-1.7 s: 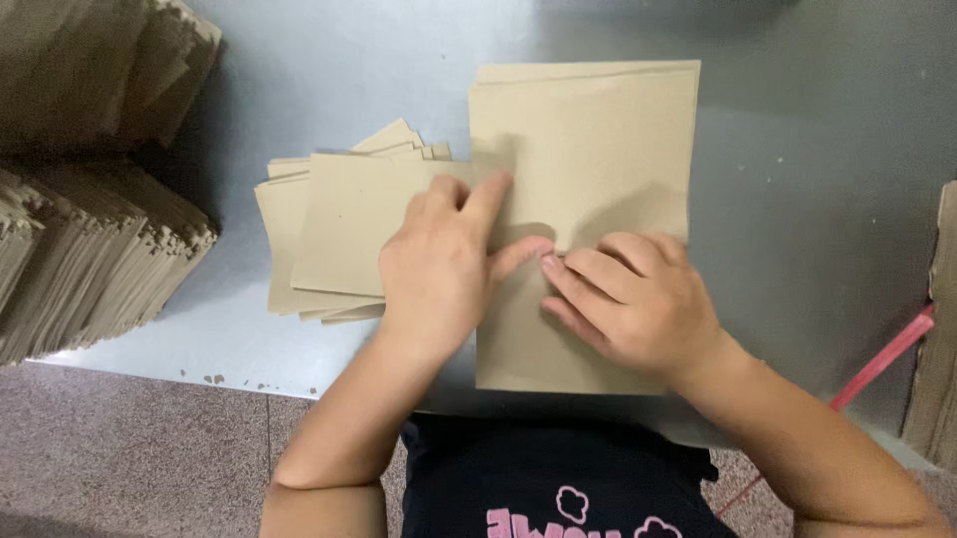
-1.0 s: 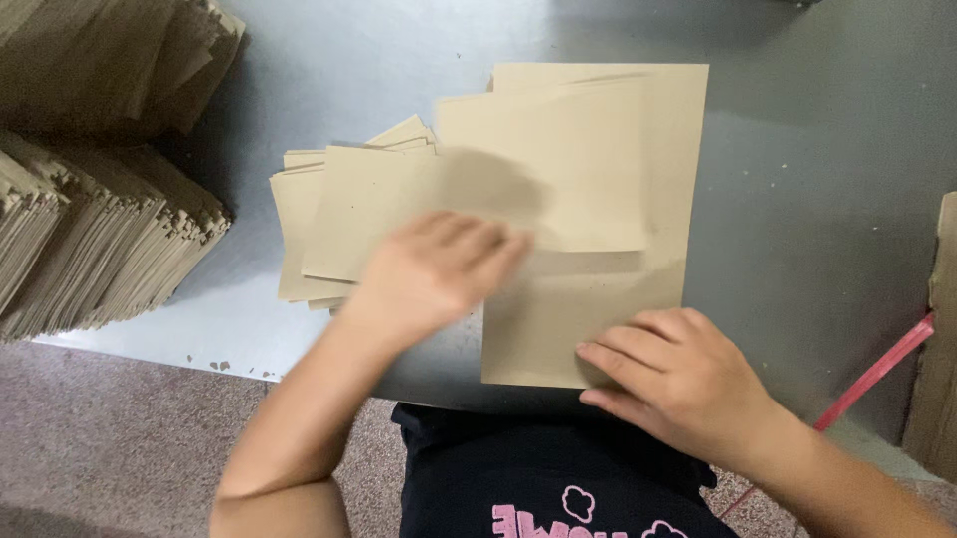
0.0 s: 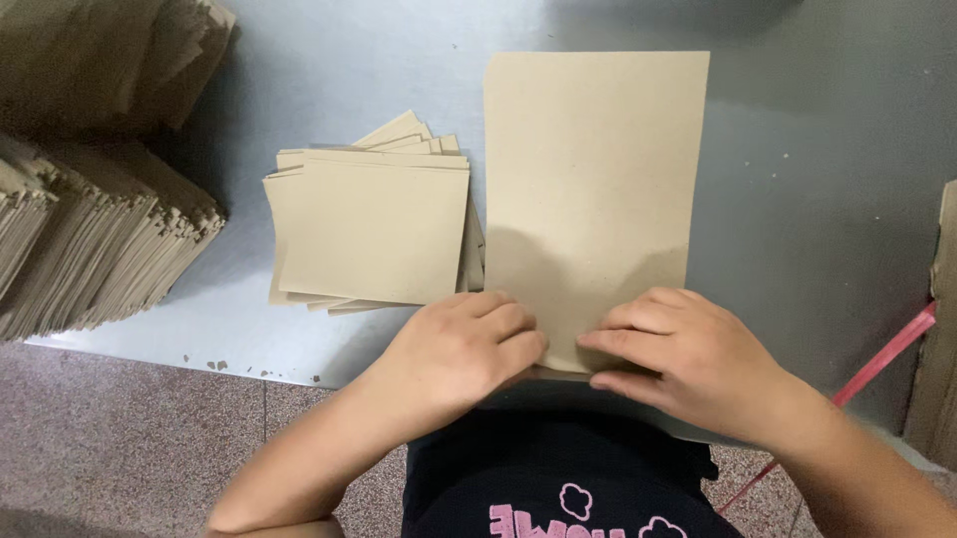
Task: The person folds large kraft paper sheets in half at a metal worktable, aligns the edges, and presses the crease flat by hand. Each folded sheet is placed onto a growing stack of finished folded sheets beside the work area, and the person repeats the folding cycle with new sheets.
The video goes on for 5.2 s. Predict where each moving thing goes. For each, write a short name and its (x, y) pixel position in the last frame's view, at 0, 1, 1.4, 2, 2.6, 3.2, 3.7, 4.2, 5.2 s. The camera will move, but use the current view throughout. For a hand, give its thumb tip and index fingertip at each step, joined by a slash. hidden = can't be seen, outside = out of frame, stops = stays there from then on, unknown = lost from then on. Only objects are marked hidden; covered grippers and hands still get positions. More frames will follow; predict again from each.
kraft paper sheet: (591, 212) (586, 188) (586, 181) (578, 182) (511, 206) (375, 241) (375, 241) (375, 241) hidden
kraft paper sheet: hidden hidden hidden (584, 295) (632, 216) (597, 218) (600, 231) (572, 208) (486, 211)
left hand: (526, 380)/(540, 345) (515, 227)/(497, 168) (534, 252)/(510, 203) (522, 289)/(558, 246) (433, 285)/(455, 248) (502, 311)/(521, 289) (526, 283)/(486, 245) (515, 264)/(505, 208) (433, 308)/(459, 269)
right hand: (598, 385)/(583, 343) (658, 248)/(724, 175) (591, 292)/(586, 263) (593, 402)/(588, 357) (605, 382)/(601, 368) (651, 424)/(637, 362) (657, 300)/(666, 266) (645, 249)/(660, 203) (600, 396)/(594, 354)

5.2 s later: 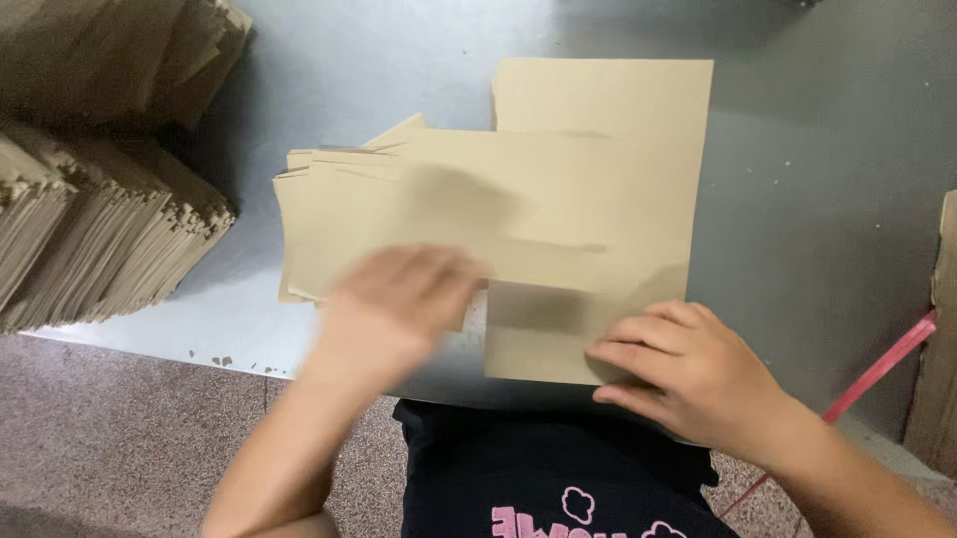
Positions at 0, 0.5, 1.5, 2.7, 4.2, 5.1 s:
kraft paper sheet: (493, 209) (381, 229) (381, 229) hidden hidden hidden
kraft paper sheet: (616, 220) (594, 223) (598, 186) (380, 239) (367, 237) (367, 237)
kraft paper sheet: hidden hidden hidden (593, 217) (608, 223) (590, 181)
left hand: (439, 305)/(465, 266) (494, 391)/(513, 328) (555, 261)/(525, 173) (437, 340)/(439, 301) (515, 243)/(483, 247) (517, 223)/(516, 192)
right hand: (602, 396)/(597, 354) (616, 397)/(617, 384) (578, 313)/(584, 274) (597, 393)/(578, 355) (684, 332)/(667, 240) (654, 209)/(699, 152)

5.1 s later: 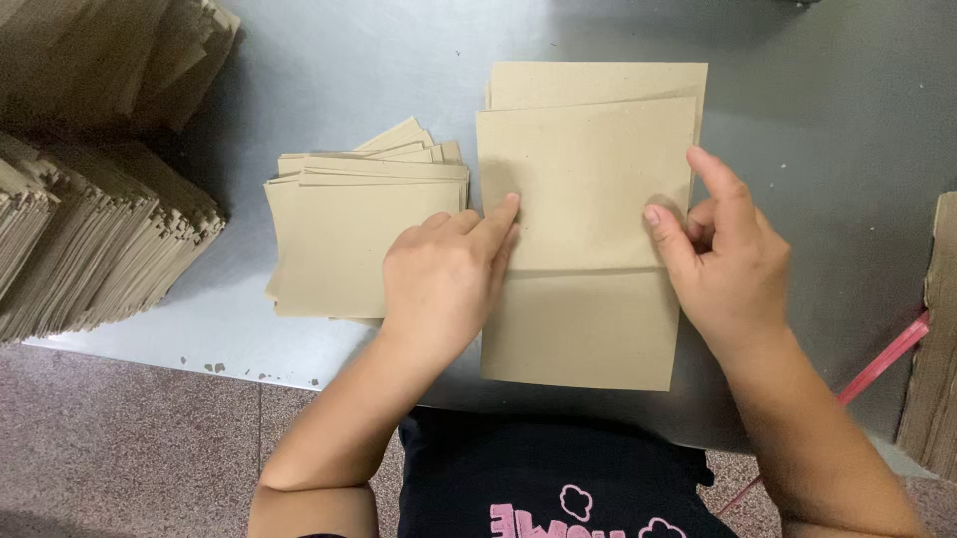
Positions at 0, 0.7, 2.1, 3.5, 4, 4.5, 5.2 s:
kraft paper sheet: (586, 187) (585, 187) (363, 195) (363, 195) (363, 195) hidden hidden
kraft paper sheet: hidden hidden (589, 231) (573, 161) (570, 166) (339, 202) (332, 203)
left hand: (513, 230)/(511, 199) (519, 273)/(497, 191) (507, 326)/(530, 299) (536, 242)/(503, 192) (520, 272)/(544, 225) (318, 270)/(327, 261) (529, 401)/(532, 367)
right hand: (650, 215)/(696, 158) (619, 309)/(623, 265) (628, 406)/(619, 373) (554, 298)/(563, 272) (619, 338)/(629, 307) (606, 398)/(592, 337) (607, 398)/(599, 349)

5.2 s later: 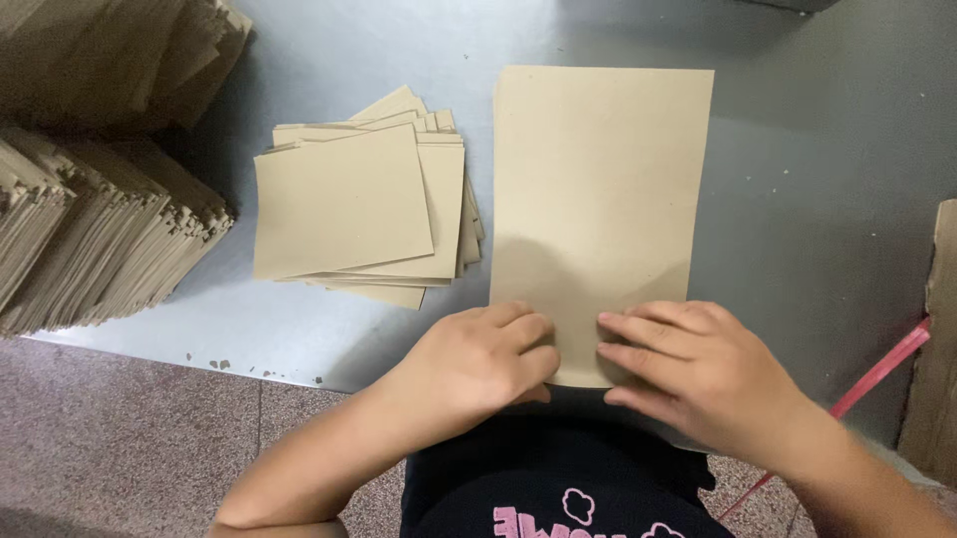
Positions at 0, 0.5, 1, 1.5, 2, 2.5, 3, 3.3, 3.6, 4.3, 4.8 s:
kraft paper sheet: (598, 224) (599, 223) (598, 224) (605, 245) (601, 178) (599, 175) (597, 178) (553, 182) (357, 210) (347, 202) (347, 202)
kraft paper sheet: hidden hidden hidden hidden hidden hidden hidden (594, 287) (594, 287) (607, 233) (606, 179)
left hand: (534, 400)/(538, 366) (528, 398)/(541, 355) (508, 392)/(560, 336) (516, 245)/(536, 213) (523, 249)/(541, 220) (549, 250)/(532, 219) (538, 285)/(553, 221) (501, 276)/(531, 230) (337, 266)/(351, 251) (506, 309)/(544, 284) (541, 201)/(534, 168)
right hand: (611, 398)/(604, 349) (617, 396)/(599, 338) (646, 402)/(598, 343) (680, 255)/(667, 232) (680, 228)/(724, 152) (630, 240)/(632, 207) (667, 328)/(687, 274) (598, 398)/(588, 351) (605, 402)/(585, 352) (680, 429)/(655, 336) (667, 225)/(723, 149)

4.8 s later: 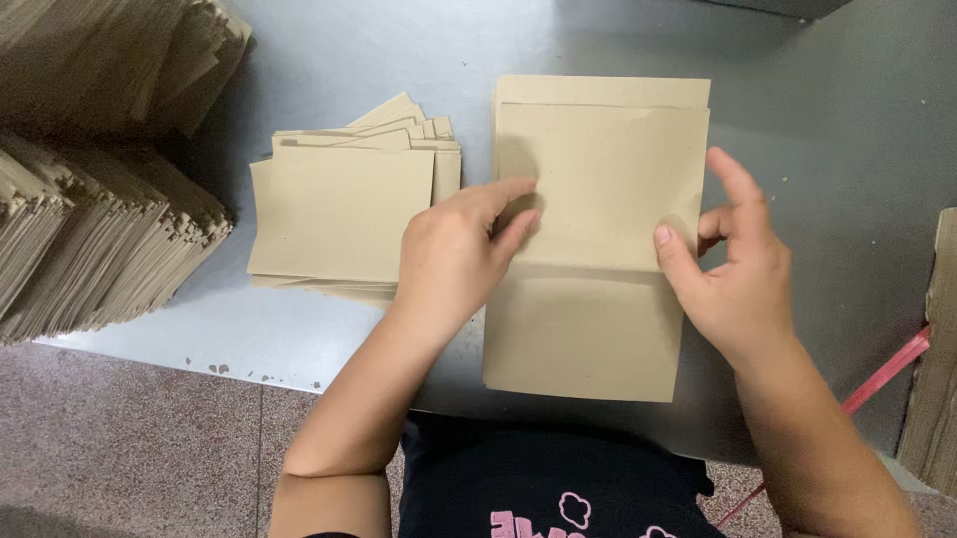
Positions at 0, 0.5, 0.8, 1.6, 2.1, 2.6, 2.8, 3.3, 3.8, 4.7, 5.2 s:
kraft paper sheet: (601, 188) (601, 190) (600, 191) (341, 217) (334, 215) (334, 215) (334, 215) (334, 215) (334, 215) (334, 215) hidden
kraft paper sheet: hidden hidden hidden (596, 235) (593, 232) (594, 230) (594, 231) (594, 235) (602, 183) (601, 166) (378, 202)
left hand: (536, 211)/(529, 178) (558, 257)/(523, 189) (524, 274)/(519, 196) (362, 304)/(364, 284) (539, 408)/(543, 374) (533, 398)/(544, 373) (535, 400)/(546, 375) (514, 358)/(544, 319) (526, 212)/(501, 142) (528, 257)/(532, 186) (348, 259)/(357, 254)
right hand: (663, 234)/(719, 159) (581, 293)/(577, 261) (673, 326)/(680, 276) (605, 410)/(584, 368) (607, 412)/(587, 363) (605, 408)/(587, 360) (604, 405)/(588, 362) (612, 435)/(587, 353) (675, 235)/(737, 157) (669, 314)/(690, 258) (596, 406)/(585, 357)

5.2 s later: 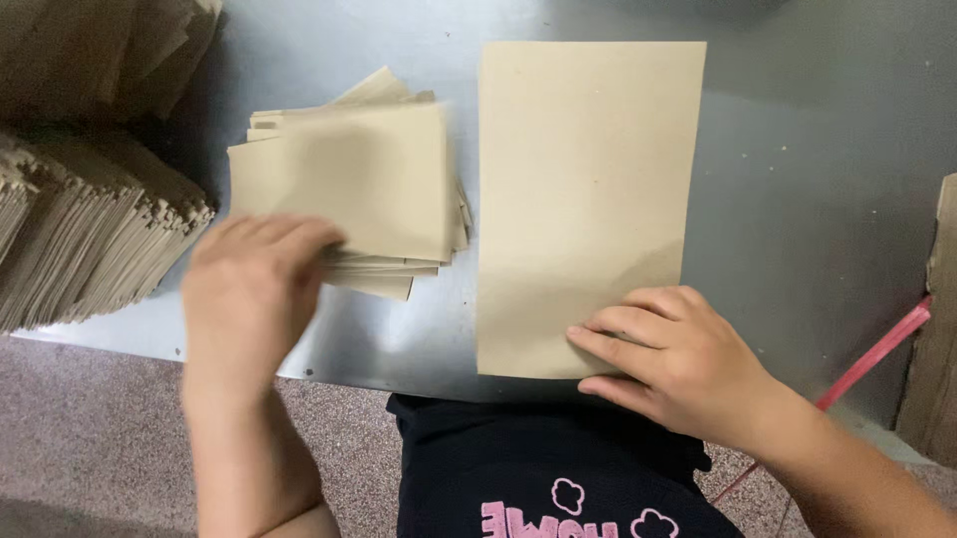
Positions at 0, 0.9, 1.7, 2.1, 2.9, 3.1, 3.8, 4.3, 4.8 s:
kraft paper sheet: (359, 181) (313, 189) (313, 189) (313, 189) (313, 189) (313, 189) hidden hidden hidden
kraft paper sheet: (585, 206) (586, 205) (586, 205) (595, 239) (583, 178) (583, 181) (334, 207) (326, 200) (326, 200)
left hand: (331, 241)/(340, 236) (526, 374)/(544, 340) (488, 302)/(514, 280) (489, 271)/(513, 233) (536, 262)/(514, 162) (505, 262)/(500, 180) (312, 277)/(335, 261) (519, 375)/(529, 358) (517, 375)/(526, 356)
right hand: (590, 385)/(578, 336) (589, 388)/(568, 338) (621, 412)/(585, 312) (671, 293)/(662, 242) (586, 309)/(583, 271) (650, 300)/(651, 269) (587, 390)/(566, 338) (591, 394)/(561, 336) (598, 383)/(562, 329)

